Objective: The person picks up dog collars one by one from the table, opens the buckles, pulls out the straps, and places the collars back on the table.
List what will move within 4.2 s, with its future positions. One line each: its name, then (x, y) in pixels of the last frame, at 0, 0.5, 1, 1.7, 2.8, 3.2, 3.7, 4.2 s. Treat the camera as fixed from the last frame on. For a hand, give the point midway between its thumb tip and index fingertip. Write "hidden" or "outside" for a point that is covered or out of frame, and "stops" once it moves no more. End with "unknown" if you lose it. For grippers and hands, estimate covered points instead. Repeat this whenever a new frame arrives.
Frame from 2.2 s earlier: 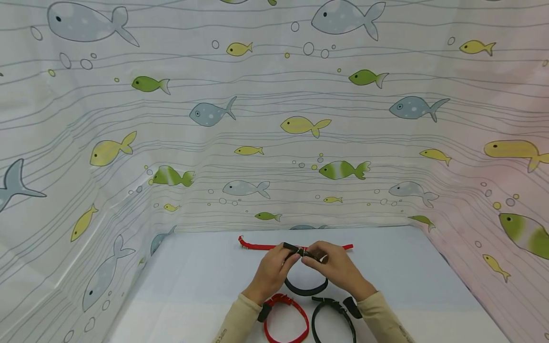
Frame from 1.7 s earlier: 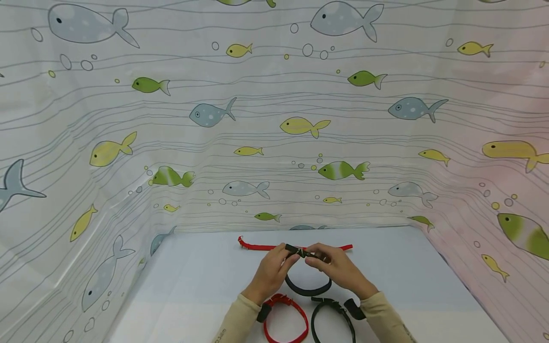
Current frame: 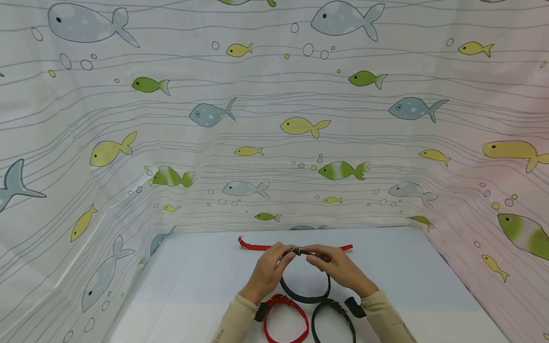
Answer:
black dog collar: (306, 299) (301, 292) (293, 274) (297, 262) stops
left hand: (292, 255) (284, 249) (267, 239) (246, 243) (234, 255) (236, 252) (249, 253) (256, 253)
right hand: (301, 256) (301, 255) (316, 248) (340, 254) (341, 260) (335, 251) (318, 286) (320, 306)

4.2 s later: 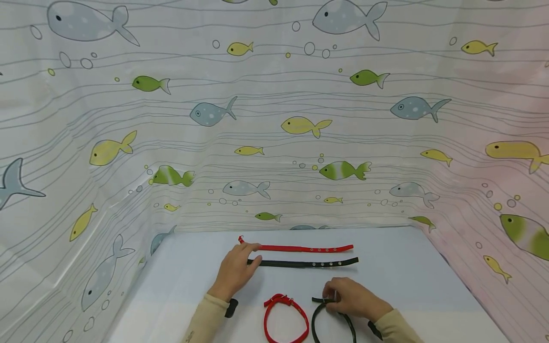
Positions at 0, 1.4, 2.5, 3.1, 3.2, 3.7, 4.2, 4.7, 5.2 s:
dark green dog collar: (334, 322) (313, 281) (302, 287) (302, 287) (302, 286) (300, 286) (299, 286) (298, 287) (303, 289)
left hand: (256, 253) (295, 264) (299, 265) (301, 268) (300, 266) (300, 268) (300, 269) (295, 265) (307, 271)
right hand: (321, 307) (307, 270) (304, 266) (303, 270) (304, 268) (301, 269) (300, 272) (302, 264) (300, 265)

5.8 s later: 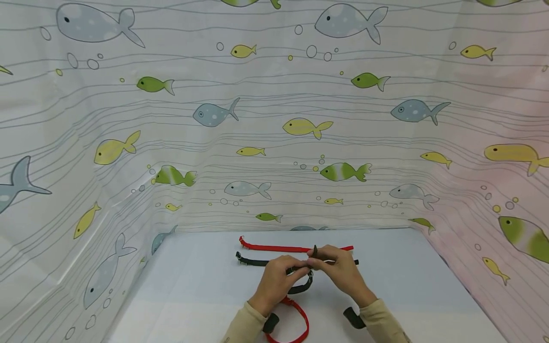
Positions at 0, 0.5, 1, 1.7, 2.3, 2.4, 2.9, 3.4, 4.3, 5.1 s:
dark green dog collar: (301, 288) (301, 290) (308, 297) (310, 295) (305, 292) (306, 291) (306, 293) (306, 296) (308, 299) (307, 303)
left hand: (304, 270) (302, 270) (303, 274) (302, 276) (293, 267) stops
right hand: (304, 261) (302, 262) (300, 262) (297, 261) (301, 272) (302, 270) (301, 266) stops

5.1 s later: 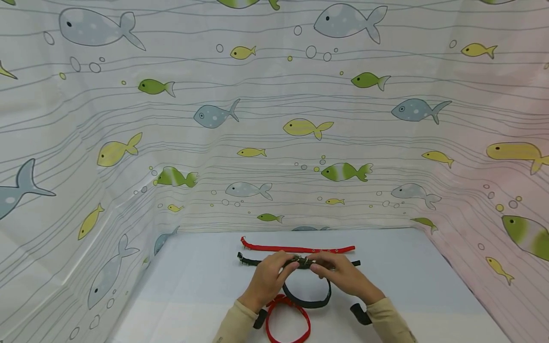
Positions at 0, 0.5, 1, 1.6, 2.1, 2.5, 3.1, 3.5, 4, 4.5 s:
dark green dog collar: (308, 303) (309, 298) (307, 303) (295, 275) (298, 278) (300, 281) (251, 275) stops
red dog collar: (288, 321) (288, 321) (288, 321) (288, 321) (288, 321) (288, 321) (288, 321) (288, 320) (295, 310) (299, 302)
left hand: (294, 264) (298, 266) (291, 262) (263, 250) (245, 262) (235, 268) (273, 285) (279, 301) (291, 286) (297, 280)
right hand: (305, 266) (302, 268) (306, 263) (328, 260) (346, 276) (351, 285) (337, 268) (329, 269) (304, 280) (297, 285)

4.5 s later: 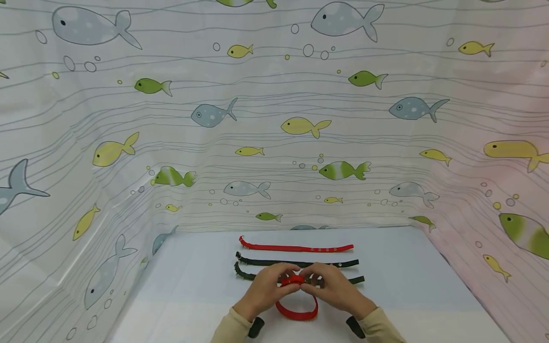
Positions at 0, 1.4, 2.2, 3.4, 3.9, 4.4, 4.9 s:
red dog collar: (297, 301) (296, 284) (293, 278) (302, 287) (303, 287) (300, 285) (307, 286)
right hand: (295, 284) (298, 283) (299, 275) (305, 265) (306, 264) (303, 265) (300, 265)

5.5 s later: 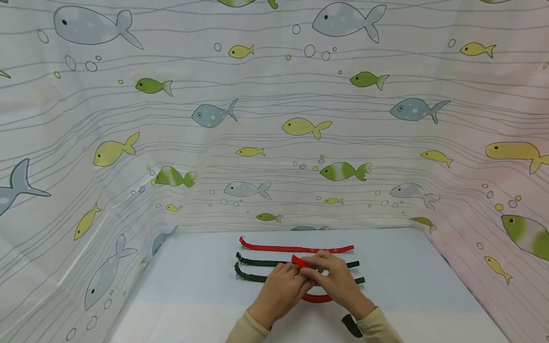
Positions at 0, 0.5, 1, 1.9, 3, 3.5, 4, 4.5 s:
red dog collar: (314, 295) (312, 303) (309, 302) (308, 302) (309, 303) (313, 304) stops
left hand: (309, 282) (302, 278) (296, 277) stops
right hand: (297, 268) (300, 265) (303, 278) stops

